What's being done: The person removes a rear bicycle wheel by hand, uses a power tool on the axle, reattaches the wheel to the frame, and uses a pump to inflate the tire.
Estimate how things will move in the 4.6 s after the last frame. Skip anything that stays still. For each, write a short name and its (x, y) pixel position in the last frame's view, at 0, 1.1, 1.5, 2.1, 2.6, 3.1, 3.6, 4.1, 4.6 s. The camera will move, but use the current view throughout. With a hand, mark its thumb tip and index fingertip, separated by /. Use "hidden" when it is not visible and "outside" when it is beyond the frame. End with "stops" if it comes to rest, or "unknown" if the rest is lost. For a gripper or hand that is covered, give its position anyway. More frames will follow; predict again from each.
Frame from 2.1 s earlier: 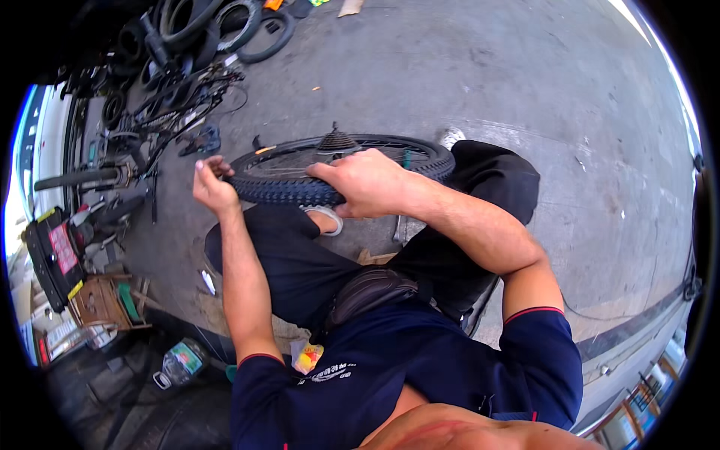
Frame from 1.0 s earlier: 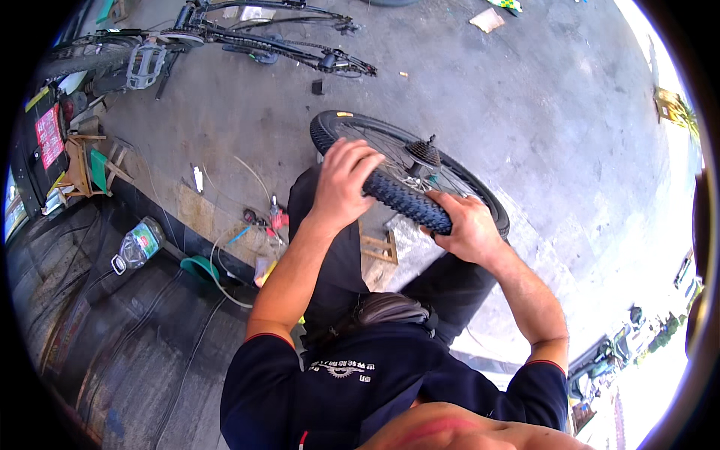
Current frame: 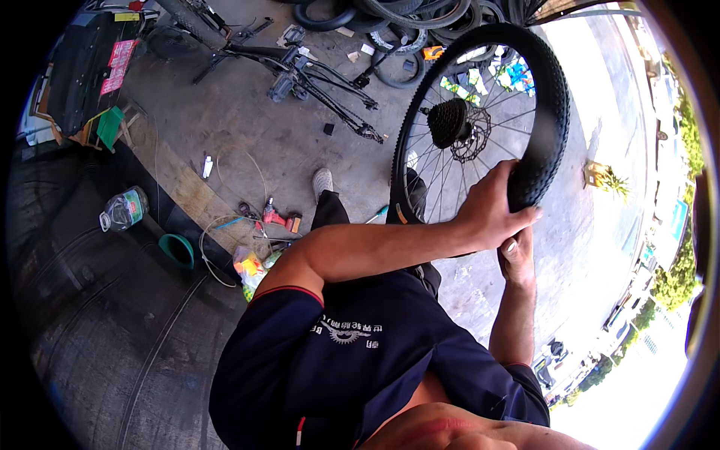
rear bicycle wheel with knobby tire: (475, 133) (381, 77) (379, 77) (386, 84) (377, 93) (367, 94) stops
bicycle chain: (338, 110) (336, 113) (343, 115) (360, 117) (367, 121) (364, 120) (356, 118) (347, 116) (345, 110)
left hand: (535, 212)/(517, 166) (352, 136)/(353, 137) (361, 132)/(360, 136) (405, 140)/(399, 141) (417, 135)/(405, 133) (418, 126)/(406, 122) (399, 129)/(389, 121) (367, 130)/(361, 130) (364, 128)/(365, 132)
right hand: (509, 250)/(515, 191) (449, 95)/(429, 69) (442, 91)/(422, 69) (446, 115)/(430, 89) (424, 110)/(410, 89) (407, 110)/(393, 89) (400, 118)/(392, 97) (413, 131)/(410, 109) (409, 127)/(408, 111)

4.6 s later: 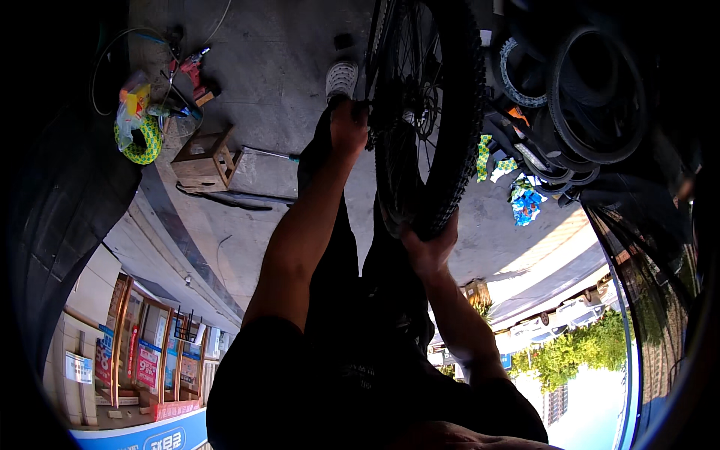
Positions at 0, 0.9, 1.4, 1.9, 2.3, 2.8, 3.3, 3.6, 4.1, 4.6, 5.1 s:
rear bicycle wheel with knobby tire: (425, 110) (423, 116) (423, 118) (425, 115) (425, 110) (425, 106) (424, 110) (421, 107) (425, 103) (411, 103) (417, 103)
left hand: (366, 107)/(362, 109) (347, 104)/(352, 124) (354, 104)/(353, 115) (355, 102)/(359, 135) (360, 104)/(363, 135) (365, 108)/(371, 131) (369, 110)/(379, 121) (369, 110)/(376, 122) (369, 112)/(376, 123) (361, 115)/(368, 125) (360, 107)/(368, 121)
right hand: (403, 220)/(429, 200) (428, 245)/(441, 191) (434, 153)/(415, 144) (427, 147)/(411, 138) (456, 174)/(435, 160) (413, 230)/(424, 202) (427, 236)/(441, 203) (414, 231)/(426, 202) (400, 229)/(412, 197) (393, 224)/(399, 199) (397, 220)/(402, 194)

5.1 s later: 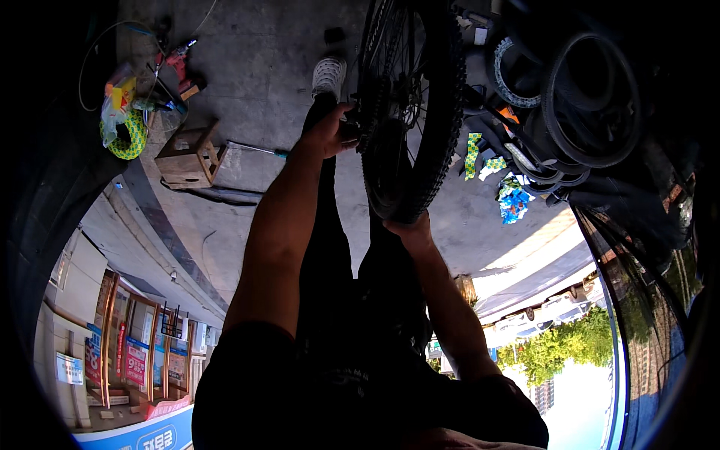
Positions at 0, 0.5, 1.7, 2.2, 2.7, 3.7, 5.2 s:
rear bicycle wheel with knobby tire: (411, 103) (406, 102) (392, 100) (382, 99) (380, 99) (380, 99) (372, 101)
left hand: (352, 105)/(359, 119) (349, 102)/(350, 113) (346, 94)/(348, 94) (308, 91)/(313, 87) (320, 93)/(324, 90) (343, 98)/(339, 92) (328, 84)/(326, 84)
right hand: (384, 222)/(391, 195) (383, 222)/(388, 194) (374, 218)/(395, 178) (363, 223)/(386, 174) (358, 223)/(382, 175) (375, 224)/(395, 174) (373, 222)/(388, 181)

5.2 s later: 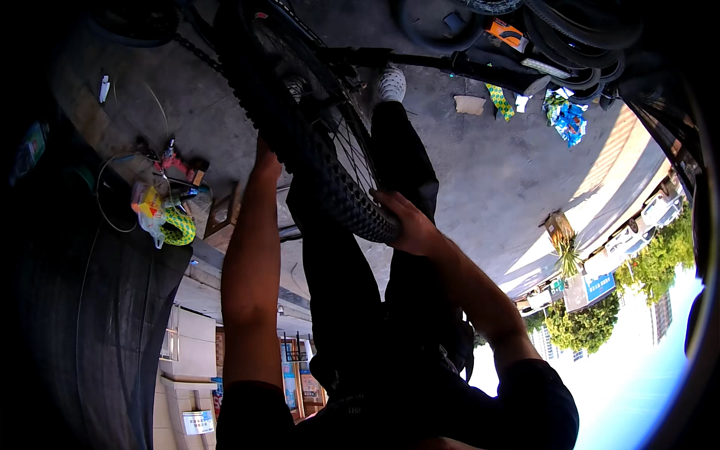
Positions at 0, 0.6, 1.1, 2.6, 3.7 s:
rear bicycle wheel with knobby tire: (315, 118) (333, 130) (368, 96) (353, 89) (378, 74)
left hand: (281, 119)/(285, 116) (303, 121)/(304, 118) (299, 112)/(309, 109) (308, 112)/(314, 114) (269, 138)/(272, 130)
right hand: (383, 238)/(376, 191) (357, 223)/(388, 171) (437, 140)/(434, 123) (377, 70)/(380, 78) (396, 80)/(394, 75)

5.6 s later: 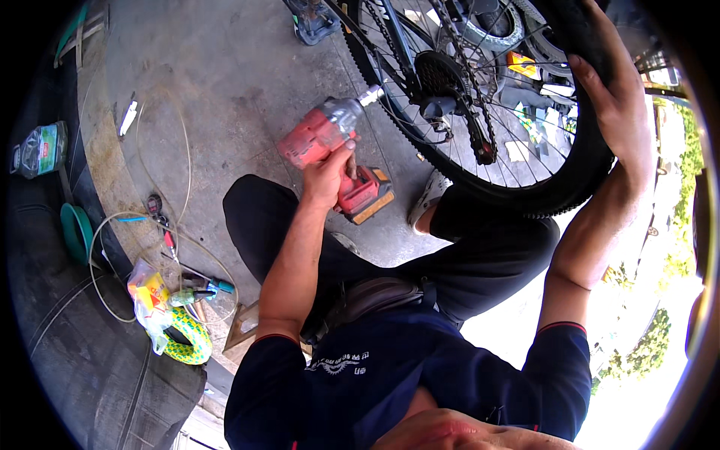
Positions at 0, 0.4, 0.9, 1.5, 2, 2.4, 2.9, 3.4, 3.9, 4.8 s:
rear bicycle wheel with knobby tire: (478, 90) (479, 89) (479, 85) (481, 84) (568, 133) (647, 214) (531, 117) (503, 112) (510, 114) (482, 108)
red cordless impact wrench: (335, 152) (365, 155) (380, 150) (374, 156) (525, 141) (652, 151) (487, 86) (458, 77) (458, 76) (449, 82)
left hand: (351, 144)/(353, 137) (381, 151)/(382, 150) (399, 150)/(391, 138) (387, 149)/(387, 154) unknown
right hand: (579, 72)/outside (581, 56)/(586, 9) (581, 56)/(587, 8) (573, 65)/outside unknown

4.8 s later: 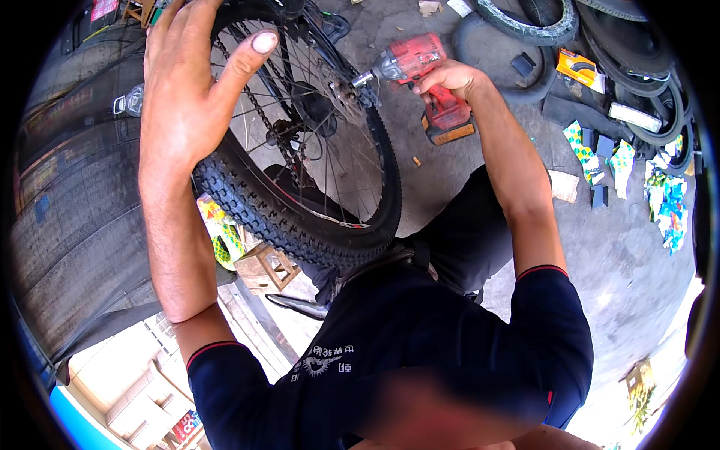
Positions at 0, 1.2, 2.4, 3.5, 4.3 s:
rear bicycle wheel with knobby tire: (298, 129) (296, 131) (341, 95) stops
red cordless impact wrench: (428, 79) (427, 75) outside (233, 184) (232, 181)
clear air hose with pressure gauge: (217, 162) (217, 162) (217, 162) (217, 162) (203, 155)
left hand: (261, 45)/outside (270, 33)/outside (77, 70)/(84, 48) (240, 189)/(242, 191) (224, 174)/(224, 174)

